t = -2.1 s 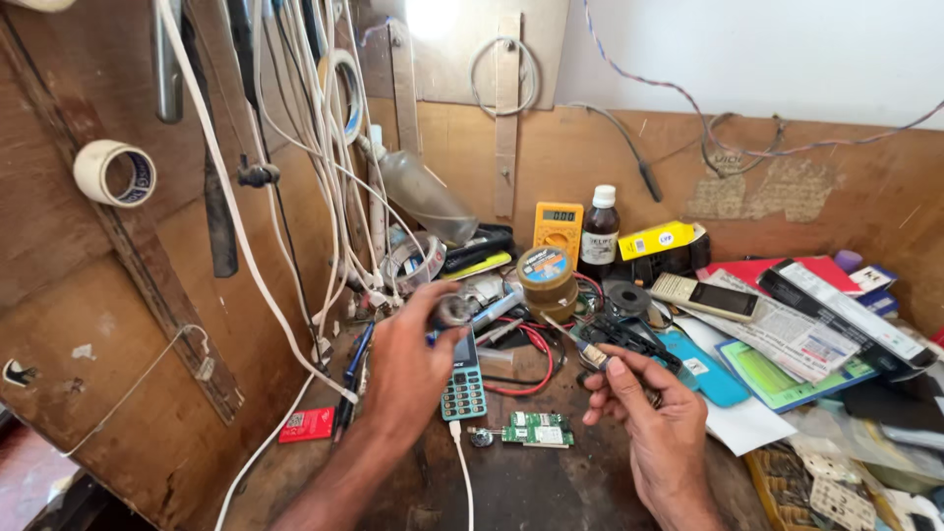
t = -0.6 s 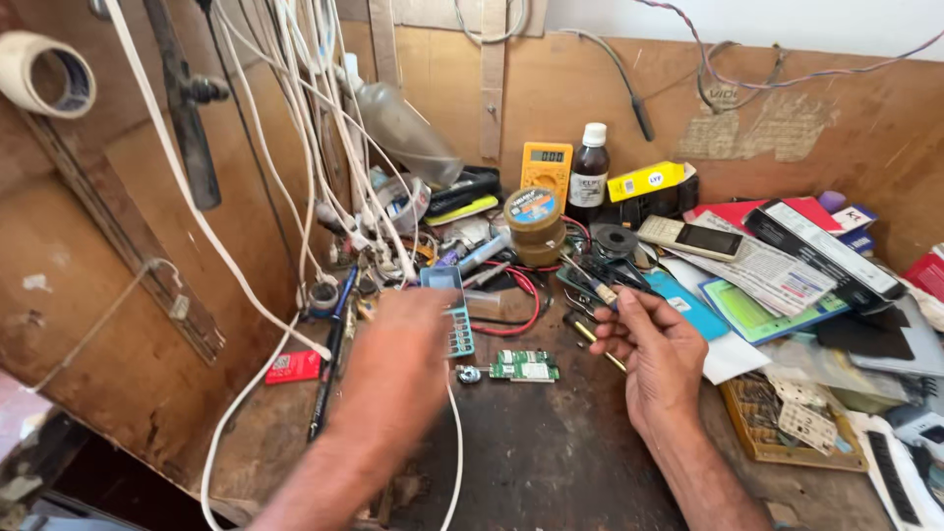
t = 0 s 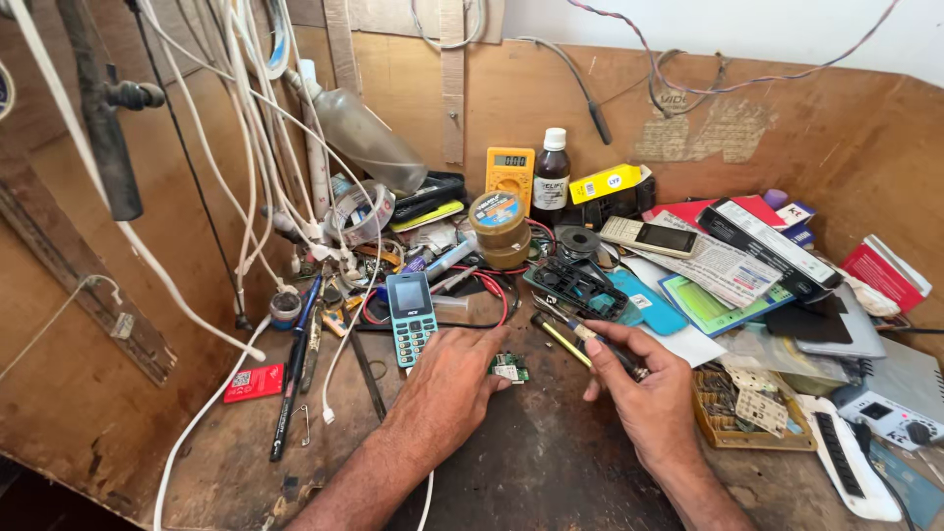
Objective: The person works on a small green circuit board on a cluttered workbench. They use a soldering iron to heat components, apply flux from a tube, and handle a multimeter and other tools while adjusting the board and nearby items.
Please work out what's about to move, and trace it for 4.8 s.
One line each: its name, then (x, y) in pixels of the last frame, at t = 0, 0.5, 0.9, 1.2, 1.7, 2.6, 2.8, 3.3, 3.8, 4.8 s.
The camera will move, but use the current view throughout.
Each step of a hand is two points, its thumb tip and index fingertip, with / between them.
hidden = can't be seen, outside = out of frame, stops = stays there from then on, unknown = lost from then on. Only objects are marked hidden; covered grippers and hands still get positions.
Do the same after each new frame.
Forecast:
soldering iron: (593, 339) (602, 346) (604, 338) (604, 337) (602, 343) (597, 371) (594, 372) (587, 377) (580, 366) (616, 360)
small green circuit board: (509, 369) (503, 361) (493, 313) (483, 310) (513, 357) (505, 357) stops
left hand: (504, 383)/(504, 331) (500, 375)/(492, 319) (493, 332)/(471, 290) (483, 324)/(459, 273) (509, 373)/(510, 327) (493, 366)/(493, 334) (492, 367)/(492, 332) (489, 359)/(487, 328) (489, 354)/(487, 327) (496, 367)/(487, 337)
right hand: (588, 344)/(585, 325) (589, 345)/(585, 329) (597, 339)/(590, 326) (599, 337)/(594, 322) (591, 348)/(591, 324) (588, 379)/(589, 358) (588, 382)/(587, 361) (586, 391)/(586, 364) (588, 386)/(585, 363) (613, 366)/(620, 348)

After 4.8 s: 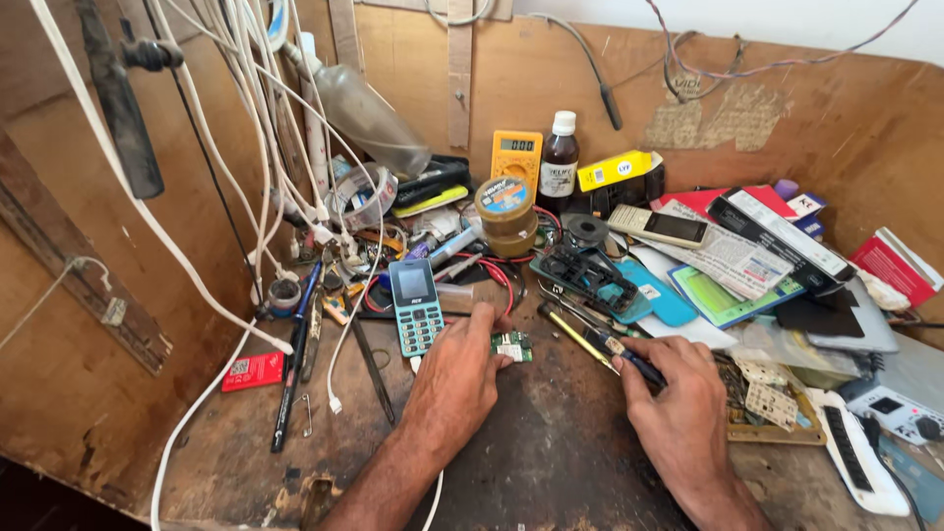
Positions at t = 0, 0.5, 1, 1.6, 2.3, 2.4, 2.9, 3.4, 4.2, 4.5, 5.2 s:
small green circuit board: (510, 348) (499, 355) (505, 349) (485, 353) stops
teal keypad phone: (416, 307) (416, 307) (416, 307) (416, 307) (384, 286) (382, 289) (371, 289) (368, 286) (358, 290) (344, 271) (358, 273)
left hand: (503, 360)/(494, 329) (510, 358)/(504, 320) (512, 348)/(504, 323) (420, 295)/(389, 271) (410, 293)/(377, 276) (410, 294)/(389, 282) (381, 306)/(371, 257) (376, 305)/(363, 251) (384, 298)/(358, 261) (382, 285)/(335, 254) (370, 299)/(340, 270)

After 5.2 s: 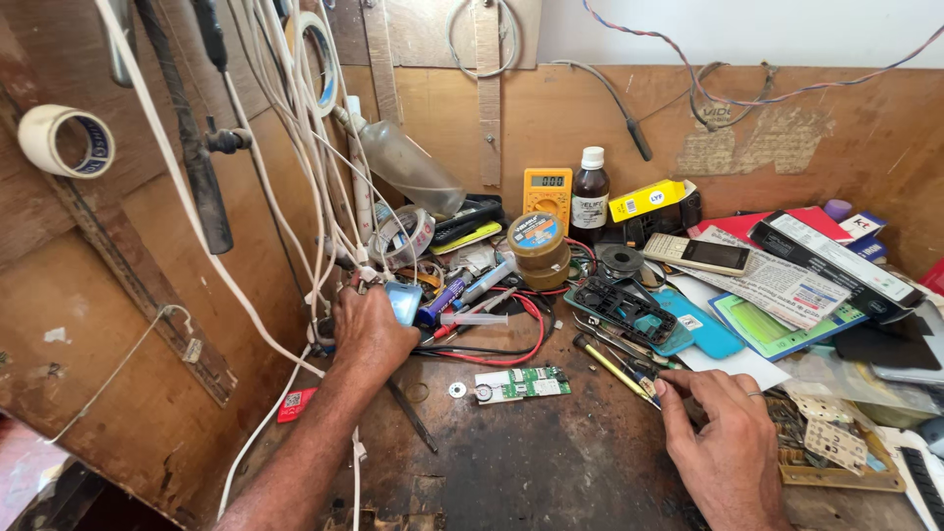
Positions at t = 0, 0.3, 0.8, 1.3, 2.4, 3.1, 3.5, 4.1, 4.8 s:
soldering iron: (652, 388) (648, 390) (665, 393) (639, 348) (636, 351) stops
teal keypad phone: (400, 308) (396, 310) (389, 324) stops
left hand: (411, 333)/(383, 306) (416, 332)/(379, 320) (501, 343)/(475, 318) (581, 379)/(577, 334) (576, 351)/(582, 317) (519, 252)/(521, 273) (596, 346)/(584, 346) (548, 356)/(545, 302) (570, 373)/(528, 286)
right hand: (661, 389)/(670, 379) (659, 389)/(667, 378) (656, 391)/(664, 380) (620, 344)/(623, 331) (619, 332)/(624, 320) (620, 334)/(628, 323) (620, 333)/(629, 321) (623, 335)/(629, 324) (621, 336)/(642, 314)

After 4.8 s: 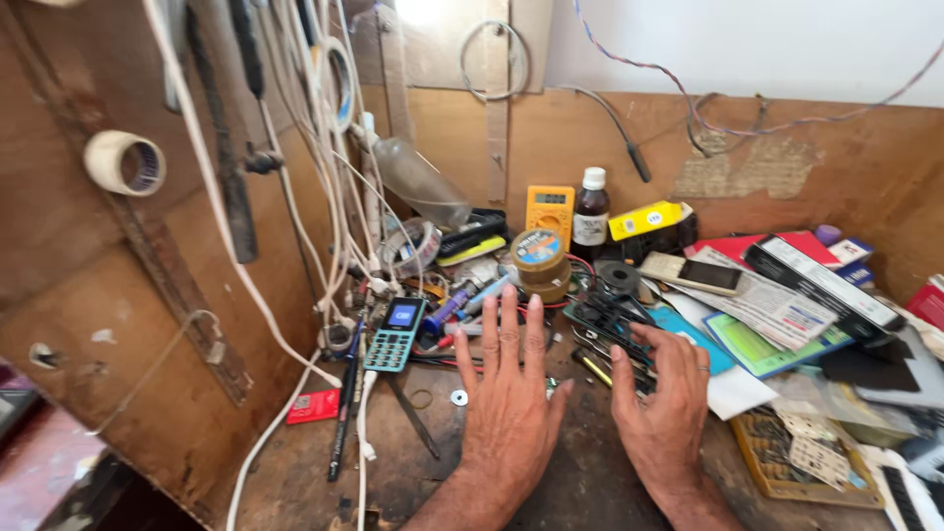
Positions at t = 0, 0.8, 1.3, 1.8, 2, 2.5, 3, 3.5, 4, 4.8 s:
purple flux paste tube: (448, 308) (448, 308) (448, 308) hidden hidden hidden (530, 314) (594, 336) stops
blue tube end cap: (432, 324) (432, 324) (432, 324) hidden hidden hidden (537, 352) (621, 370) (628, 371) hidden
left hand: (567, 387)/(529, 302) (560, 391)/(536, 302) (515, 354)/(496, 289) (461, 297)/(465, 294) (461, 310)/(461, 303) (458, 295)/(459, 283) (533, 330)/(530, 319) (598, 342)/(593, 333) (555, 285)/(578, 290) (560, 288)/(568, 311)
right hand: (617, 352)/(637, 332) (617, 353)/(640, 330) (615, 353)/(633, 332) (613, 353)/(631, 336) (611, 352)/(628, 336) (613, 353)/(629, 337) (587, 371)/(602, 349) (597, 364)/(608, 331) (605, 359)/(610, 332) (602, 352)/(608, 335)

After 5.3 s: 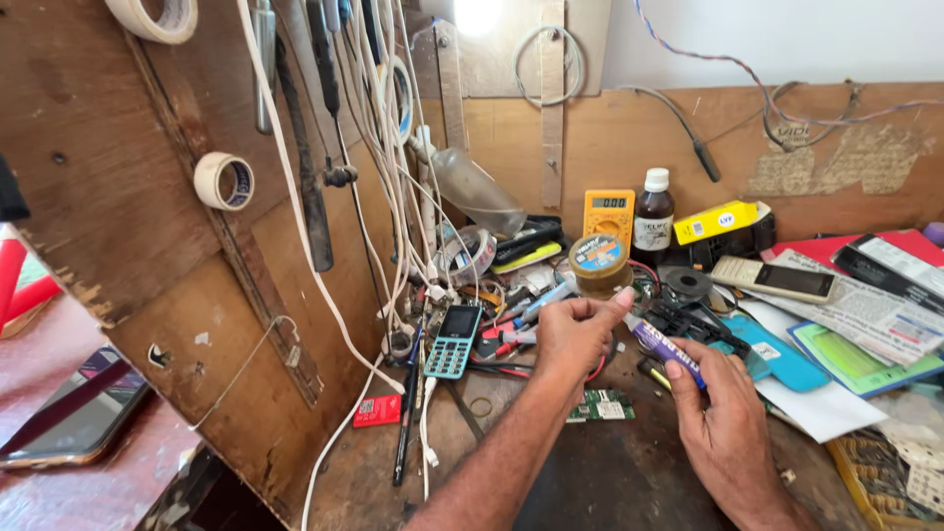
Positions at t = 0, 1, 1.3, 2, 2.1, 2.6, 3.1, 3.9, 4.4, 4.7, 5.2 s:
purple flux paste tube: (664, 350) (669, 344) (671, 343) (657, 360) (655, 356) (557, 340) (537, 329) (529, 319) (533, 313) (537, 312) (549, 313)
blue tube end cap: hidden hidden hidden hidden hidden (584, 358) (570, 348) (571, 331) (578, 325) (580, 326) (578, 334)
left hand: (627, 298)/(621, 319) (515, 311)/(521, 306) (510, 311)/(520, 305) (641, 349)/(648, 356) (645, 349)/(649, 353) (539, 328)/(556, 338) (542, 329)/(540, 326) (529, 312)/(537, 314) (530, 308)/(543, 303) (531, 309)/(539, 298) (549, 311)/(551, 292)
right hand: (669, 365)/(677, 348) (671, 360)/(680, 345) (676, 361)/(682, 346) (665, 373)/(665, 350) (662, 373)/(664, 348) (645, 344)/(641, 334) (573, 344)/(571, 342) (582, 327)/(575, 318) (569, 324)/(559, 305) (569, 339)/(566, 307) (575, 349)/(574, 315)

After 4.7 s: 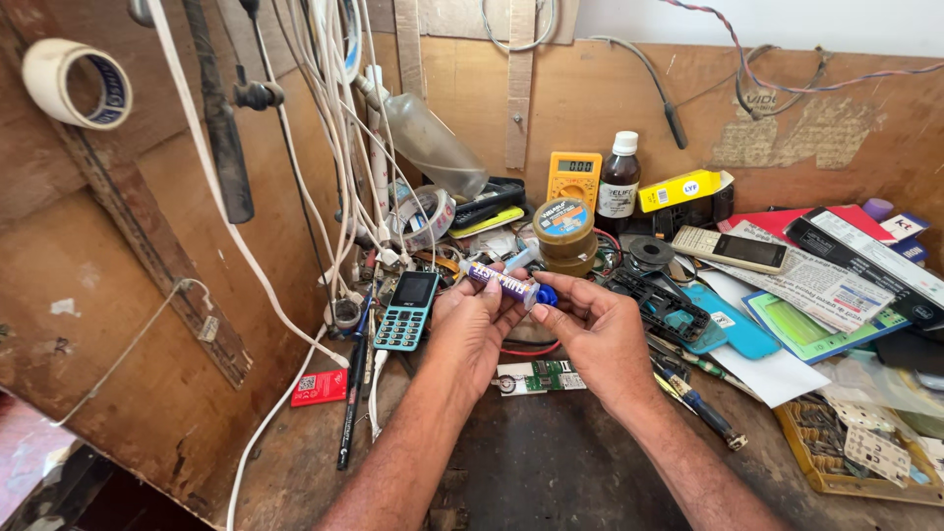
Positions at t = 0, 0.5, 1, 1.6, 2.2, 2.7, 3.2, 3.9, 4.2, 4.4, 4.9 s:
purple flux paste tube: (501, 282) (514, 282) (520, 286) (465, 249) (454, 253) (527, 271) (597, 307) (649, 371) (644, 375) (640, 371) (636, 371)
clear plastic syringe plunger: (508, 309) (508, 309) (508, 309) (508, 309) (497, 302) (618, 326) (690, 365) (751, 393) (744, 388) (736, 382) (731, 378)
left hand: (494, 278)/(502, 266) (514, 281)/(516, 260) (525, 290)/(527, 262) (479, 253)/(477, 245) (464, 255)/(458, 247) (519, 271)/(528, 266) (590, 300)/(597, 299) (658, 364)/(663, 366) (652, 369)/(659, 371) (650, 365)/(660, 365) (646, 363)/(658, 364)
right hand: (535, 311)/(533, 276) (541, 321)/(541, 285) (541, 329)/(543, 302) (546, 309)/(556, 270) (512, 314)/(518, 300) (622, 347)/(630, 322) (685, 376)/(685, 351) (717, 389)/(687, 362) (698, 384)/(674, 367) (690, 377)/(684, 368) (675, 378)/(682, 380)

